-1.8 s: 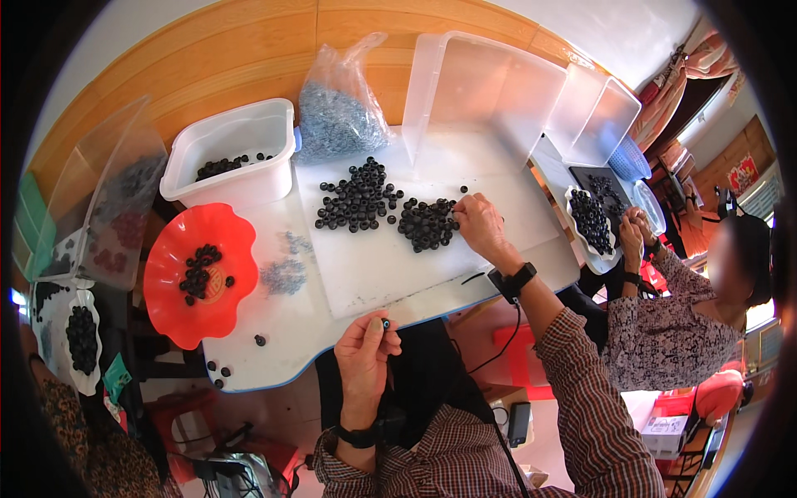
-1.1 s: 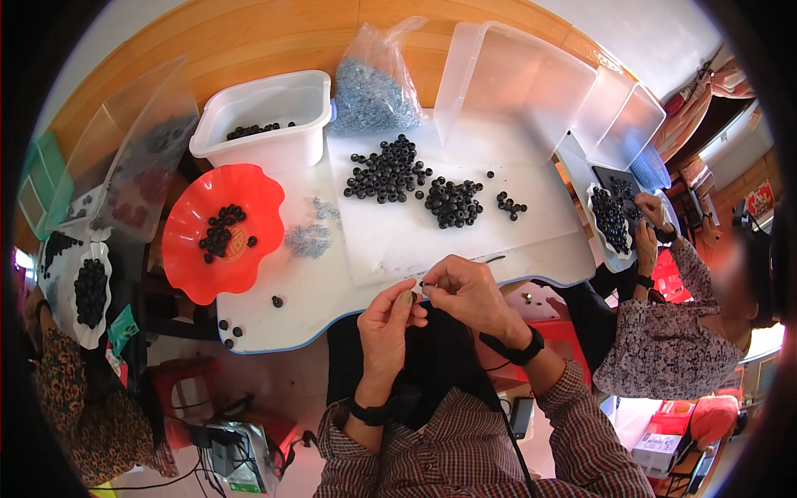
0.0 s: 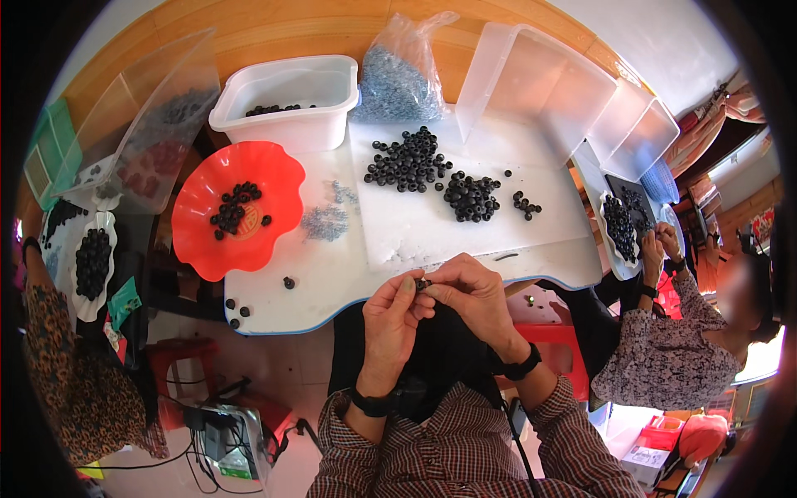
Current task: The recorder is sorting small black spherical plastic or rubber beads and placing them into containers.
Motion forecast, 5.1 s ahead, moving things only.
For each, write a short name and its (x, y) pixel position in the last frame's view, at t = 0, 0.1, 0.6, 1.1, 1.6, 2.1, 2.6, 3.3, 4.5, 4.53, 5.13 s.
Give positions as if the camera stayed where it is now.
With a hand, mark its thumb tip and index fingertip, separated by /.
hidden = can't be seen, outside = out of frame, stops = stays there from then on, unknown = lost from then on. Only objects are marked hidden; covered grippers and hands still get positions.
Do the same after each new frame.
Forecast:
small black bead: (420, 285) (421, 284) (421, 287) (421, 293) (425, 296) (415, 292) (355, 266) hidden hidden hidden hidden
left hand: (405, 281)/(420, 272) (406, 281)/(420, 271) (412, 283)/(420, 272) (412, 287)/(417, 275) (417, 292)/(419, 279) (405, 289)/(420, 278) (340, 263)/(357, 253) (267, 237)/(283, 224) (377, 267)/(385, 258) stops
right hand: (434, 288)/(432, 279) (433, 288)/(431, 280) (433, 290)/(431, 281) (434, 295)/(430, 284) (433, 303)/(430, 292) (441, 295)/(438, 285) (448, 293)/(445, 284) (498, 234)/(497, 230) (512, 204)/(503, 196) (512, 204)/(503, 196) (501, 199)/(496, 200)

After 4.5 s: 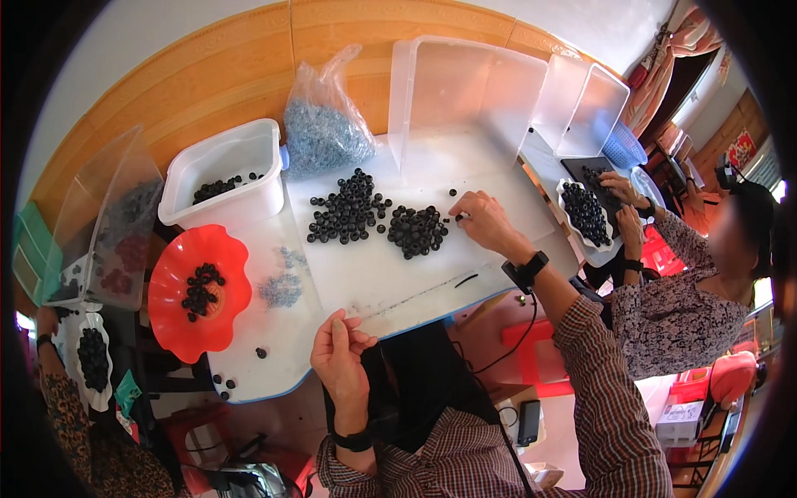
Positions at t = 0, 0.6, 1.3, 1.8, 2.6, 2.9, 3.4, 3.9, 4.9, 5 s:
small black bead: (458, 218) (445, 220) (410, 254) (381, 282) (418, 283) (417, 289) (338, 328) (325, 332) (342, 331) (346, 332)
left hand: (336, 322)/(344, 312) (339, 324)/(345, 314) (367, 327)/(372, 317) (367, 330)/(373, 320) (386, 265)/(378, 257) (377, 279)/(375, 271) (331, 329)/(333, 315) (316, 337)/(320, 319) (330, 335)/(334, 320) (336, 335)/(340, 321)
right hand: (464, 222)/(453, 216) (451, 221)/(447, 222) (382, 282)/(379, 282) (387, 281)/(388, 274) (422, 289)/(421, 282) (422, 290)/(418, 285) (348, 294)/(343, 289) (318, 273)/(316, 265) (355, 325)/(363, 317) (356, 331)/(364, 323)

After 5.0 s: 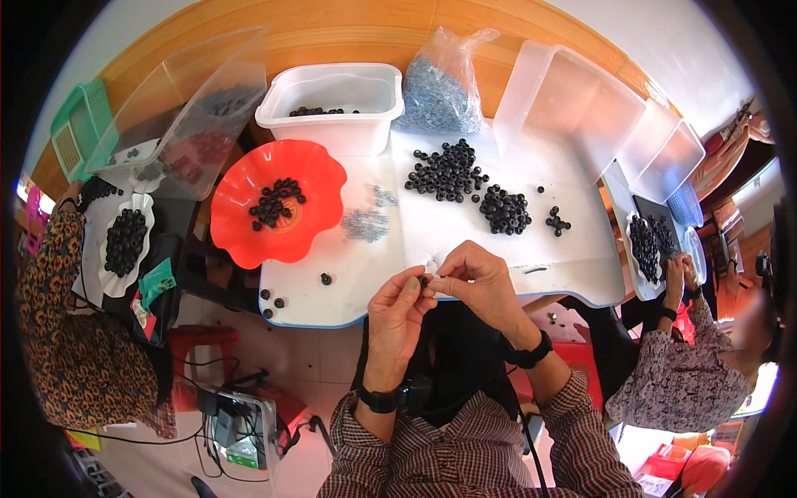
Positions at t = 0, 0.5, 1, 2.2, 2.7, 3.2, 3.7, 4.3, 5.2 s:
small black bead: (422, 281) (430, 284) (433, 289) (452, 290) (446, 289) (446, 290) (448, 290) (449, 294) (441, 301)
left hand: (411, 281)/(419, 269) (419, 285)/(426, 271) (423, 287)/(433, 274) (442, 291)/(449, 277) (432, 287)/(442, 278) (432, 288)/(441, 279) (437, 292)/(443, 277) (443, 292)/(449, 279) (429, 296)/(447, 288)
right hand: (435, 282)/(445, 276) (437, 294)/(443, 284) (439, 295)/(443, 284) (464, 282)/(461, 260) (458, 289)/(460, 264) (456, 293)/(457, 267) (461, 294)/(462, 266) (462, 296)/(463, 268) (470, 301)/(473, 275)

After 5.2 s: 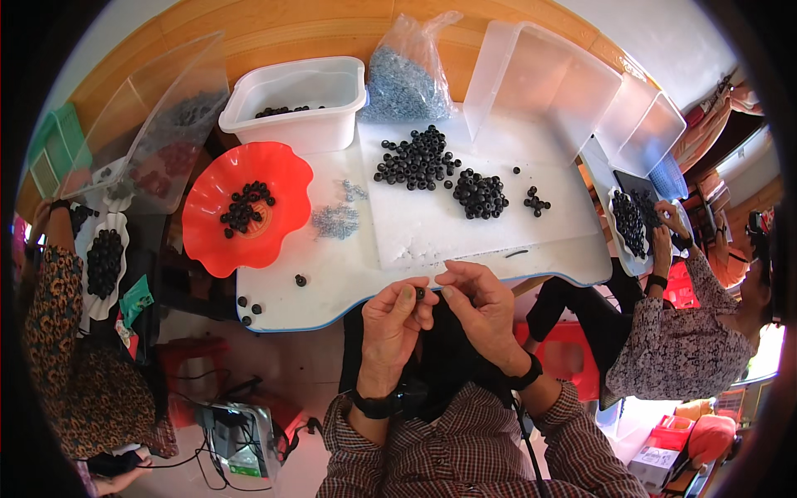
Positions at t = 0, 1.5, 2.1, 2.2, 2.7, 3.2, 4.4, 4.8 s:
small black bead: (420, 293) (266, 246) hidden hidden hidden hidden hidden hidden
tiny clear bluish plastic insert: hidden hidden hidden hidden hidden hidden (389, 264) (410, 276)
left hand: (407, 288)/(424, 279) (251, 246)/(269, 239) (335, 270)/(341, 261) (352, 272)/(356, 266) (343, 249)/(337, 244) (344, 244)/(333, 240) (383, 263)/(381, 259) (403, 270)/(400, 265)
right hand: (450, 289)/(450, 263) (444, 334)/(440, 325) (444, 333)/(443, 326) (443, 345)/(442, 338) (451, 334)/(446, 321) (442, 350)/(436, 342) (427, 283)/(424, 279) (415, 263)/(412, 271)

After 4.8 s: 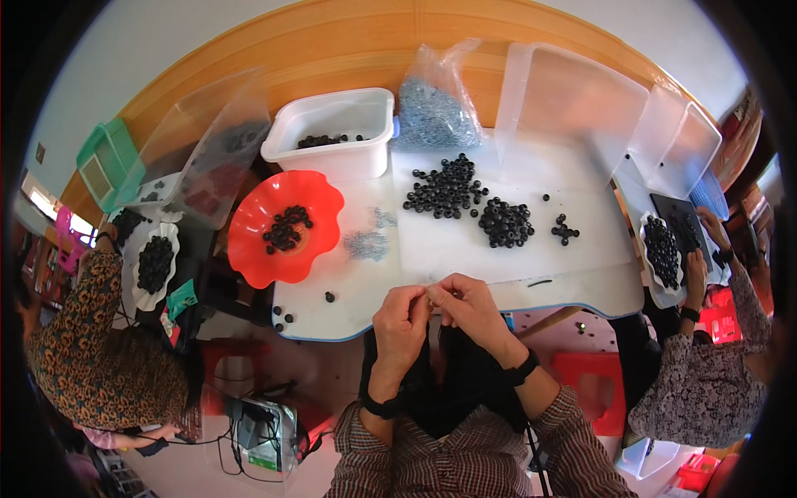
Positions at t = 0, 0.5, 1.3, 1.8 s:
tiny clear bluish plastic insert: (430, 300) (441, 302) (439, 283) hidden
left hand: (424, 294)/(421, 289) (433, 296)/(435, 287) (426, 276)/(433, 278) (420, 269)/(417, 262)
right hand: (434, 288)/(434, 295) (446, 290)/(440, 298) (452, 283)/(447, 283) (453, 276)/(451, 277)

